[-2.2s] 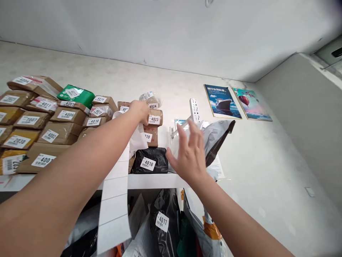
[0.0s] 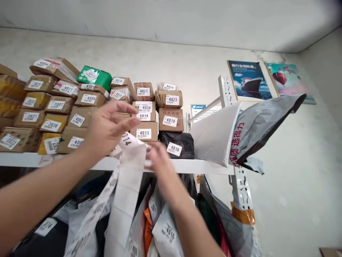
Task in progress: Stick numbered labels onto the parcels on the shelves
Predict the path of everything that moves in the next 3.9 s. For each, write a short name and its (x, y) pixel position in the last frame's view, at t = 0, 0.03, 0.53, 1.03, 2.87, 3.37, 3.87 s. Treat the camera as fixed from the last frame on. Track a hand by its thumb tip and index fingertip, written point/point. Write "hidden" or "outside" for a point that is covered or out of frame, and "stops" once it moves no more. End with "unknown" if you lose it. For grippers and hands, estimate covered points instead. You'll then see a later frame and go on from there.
long strip of numbered labels: (127, 184) (126, 194) hidden hidden hidden hidden hidden
left hand: (146, 116)/(138, 115) (144, 123)/(138, 123) (82, 240)/outside unknown

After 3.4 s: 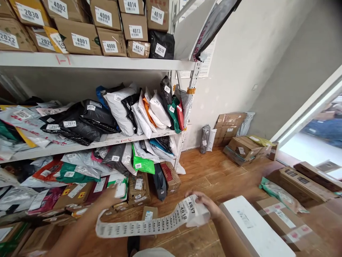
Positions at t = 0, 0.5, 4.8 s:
long strip of numbered labels: (158, 223) (167, 198) (153, 155)
left hand: (124, 197)/(119, 183) (173, 183)/(172, 185) (146, 148)/(148, 147)
right hand: (195, 201)/(191, 201) (184, 174)/(181, 169) (154, 148)/(155, 149)

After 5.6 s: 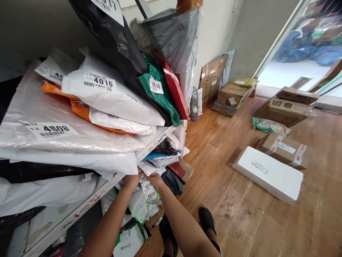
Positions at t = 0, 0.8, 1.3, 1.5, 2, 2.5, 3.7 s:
long strip of numbered labels: (149, 191) (150, 187) (150, 187) (149, 186) (147, 187) (152, 193) (158, 177)
left hand: (141, 171)/(142, 167) (142, 170)/(143, 172) (144, 169)/(142, 172) (142, 169)/(142, 172) (143, 172)/(142, 174) (142, 172)/(141, 174) (149, 165)/(151, 167)
right hand: (142, 174)/(146, 177) (146, 170)/(148, 175) (147, 171)/(146, 174) (146, 169)/(150, 176) (146, 169)/(149, 177) (147, 180)/(149, 187) (154, 164)/(154, 168)

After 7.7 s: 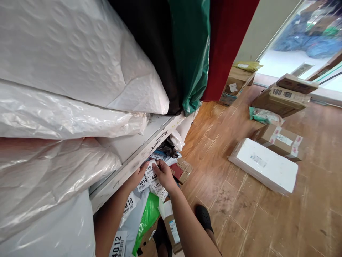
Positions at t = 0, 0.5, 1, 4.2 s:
long strip of numbered labels: (157, 184) (152, 185) (153, 184) (143, 188)
right hand: (152, 163)/(154, 168) (148, 160)/(152, 167) (148, 161)/(153, 170) (139, 165)/(143, 167)

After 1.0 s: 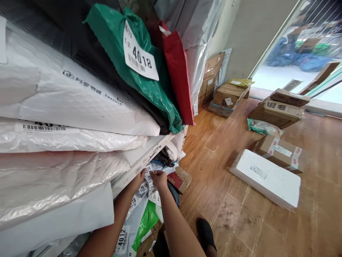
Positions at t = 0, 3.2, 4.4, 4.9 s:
long strip of numbered labels: (153, 189) (144, 190) (151, 217) (153, 192)
right hand: (149, 169)/(153, 177) (142, 171)/(145, 173) (142, 199)/(150, 204) (154, 173)/(150, 174)

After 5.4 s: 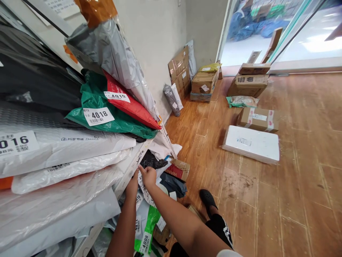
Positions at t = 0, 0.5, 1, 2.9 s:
long strip of numbered labels: (146, 191) (164, 198) (176, 170) outside
left hand: (136, 167)/(130, 162) (133, 169)/(130, 168) (157, 150)/(153, 150) outside
right hand: (140, 165)/(143, 174) (156, 174)/(164, 182) (166, 152)/(166, 156) outside

